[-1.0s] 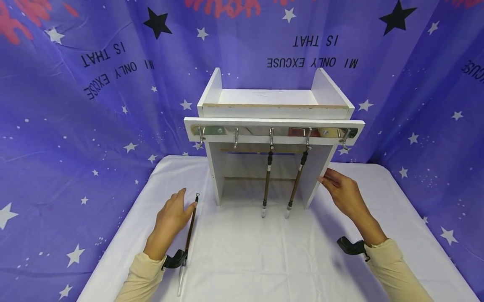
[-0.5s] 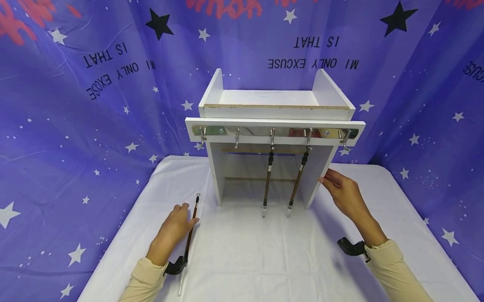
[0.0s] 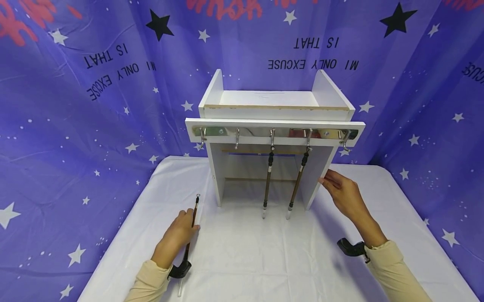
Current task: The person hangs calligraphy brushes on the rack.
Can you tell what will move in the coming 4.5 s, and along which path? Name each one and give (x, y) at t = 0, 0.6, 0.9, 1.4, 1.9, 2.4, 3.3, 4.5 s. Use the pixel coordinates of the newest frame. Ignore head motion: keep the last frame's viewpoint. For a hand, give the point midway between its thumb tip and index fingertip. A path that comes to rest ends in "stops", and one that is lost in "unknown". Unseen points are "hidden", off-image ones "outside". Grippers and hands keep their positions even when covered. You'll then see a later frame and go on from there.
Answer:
brown calligraphy brush with clear cap: (190, 239) (190, 238) (190, 239) (190, 238) (188, 238) (186, 224) (185, 203) (224, 186)
left hand: (194, 221) (192, 218) (192, 218) (191, 219) (191, 219) (188, 206) (183, 188) (223, 183)

